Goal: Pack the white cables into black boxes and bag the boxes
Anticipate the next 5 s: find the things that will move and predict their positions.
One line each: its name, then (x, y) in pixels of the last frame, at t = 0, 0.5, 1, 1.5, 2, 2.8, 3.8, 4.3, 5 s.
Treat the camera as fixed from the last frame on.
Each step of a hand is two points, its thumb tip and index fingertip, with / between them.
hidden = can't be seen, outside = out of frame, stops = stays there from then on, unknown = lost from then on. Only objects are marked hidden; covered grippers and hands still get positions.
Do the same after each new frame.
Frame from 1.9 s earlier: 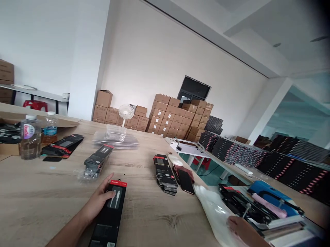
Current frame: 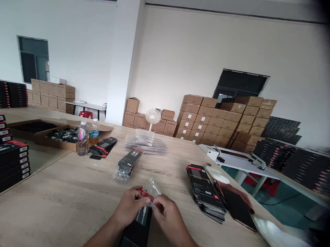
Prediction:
black cable box with red top: (138, 224) (139, 224) (142, 222) (148, 232) (146, 224) (143, 221) (146, 226) (143, 214) (149, 204)
clear plastic bag: (152, 191) (152, 194) (158, 194) (154, 194) (152, 190) (149, 188) (151, 191) (153, 184) (151, 179)
left hand: (151, 198)/(147, 207) (146, 206)/(147, 207) (143, 203)/(149, 187) (148, 227)/(149, 209) (147, 215)/(146, 198) (147, 209)/(154, 205) (149, 216)/(157, 214) (146, 198)/(152, 192) (148, 188)/(148, 183)
right hand: (154, 205)/(154, 211) (158, 197)/(160, 206) (167, 193)/(165, 197) (158, 202)/(158, 204) (158, 197)/(155, 201) (160, 199)/(161, 197) (164, 201)/(164, 205) (163, 200)/(161, 204) (162, 189)/(163, 198)

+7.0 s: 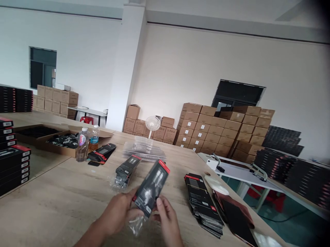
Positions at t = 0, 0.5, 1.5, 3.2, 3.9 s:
black cable box with red top: (152, 188) (129, 165) (131, 167) (128, 164) (128, 164)
black cable box with red top: (11, 152) (11, 152) (11, 152) (119, 212) (139, 237)
clear plastic bag: (147, 197) (127, 170) (128, 173) (125, 170) (125, 170)
left hand: (142, 212)/(144, 190) (126, 168)/(121, 172) (132, 174)/(127, 161) (126, 212)/(132, 202) (141, 226)/(146, 207)
right hand: (156, 200)/(152, 197) (146, 210)/(141, 212) (148, 213)/(142, 214) (154, 203)/(146, 195) (205, 210)/(201, 212)

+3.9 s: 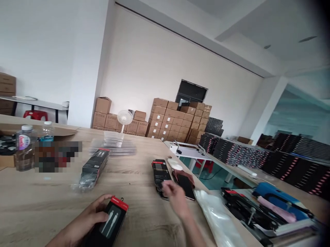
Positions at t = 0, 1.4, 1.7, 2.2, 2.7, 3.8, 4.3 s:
black cable box with red top: (108, 224) (109, 222) (105, 221) (105, 219) (110, 226) (105, 217) (108, 211)
clear plastic bag: hidden (127, 189) (122, 189) (120, 188) (124, 182) (116, 187) (119, 184)
left hand: (109, 213)/(116, 196) (113, 212)/(112, 215) (112, 203)/(107, 210) (111, 201)/(106, 209) (107, 218)/(112, 201) (107, 201)/(116, 193) (106, 197)/(112, 188)
right hand: (164, 183)/(162, 185) (121, 189)/(119, 194) (118, 201)/(117, 202) (127, 196)/(122, 198) (128, 193)/(127, 197) (129, 195)/(127, 200) (125, 193)/(124, 198)

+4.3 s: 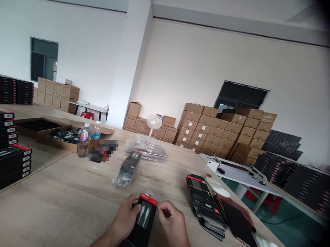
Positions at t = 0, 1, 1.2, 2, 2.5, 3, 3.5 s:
black cable box with red top: (141, 222) (148, 217) (151, 218) (156, 215) (160, 194) (138, 162) (140, 162)
clear plastic bag: (153, 196) (158, 190) (157, 199) (156, 215) (156, 204) (134, 169) (136, 169)
left hand: (141, 205)/(146, 197) (147, 198)/(148, 191) (146, 208)/(144, 203) unknown
right hand: (160, 208)/(159, 214) (163, 199)/(160, 199) (158, 216)/(156, 207) (158, 215)/(155, 202) (165, 199)/(160, 196) (155, 206)/(151, 210) (155, 206)/(152, 213)

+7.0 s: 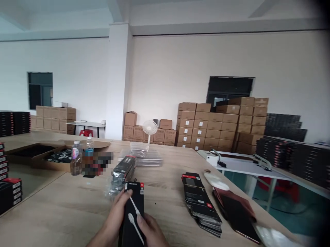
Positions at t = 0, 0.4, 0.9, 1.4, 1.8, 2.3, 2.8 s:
black cable box with red top: (133, 214) (127, 231) (133, 240) (129, 241) (125, 237) (126, 234) (126, 233)
clear plastic bag: hidden hidden hidden (224, 211) (140, 220) (137, 208) (139, 205)
left hand: (131, 188)/(134, 190) (133, 204)/(135, 203) (136, 226)/(140, 213) (139, 216)/(137, 232) (135, 226)/(133, 232) (136, 214)/(132, 222) (135, 212)/(134, 220)
right hand: (140, 211)/(131, 216) (147, 221)/(149, 233) unknown

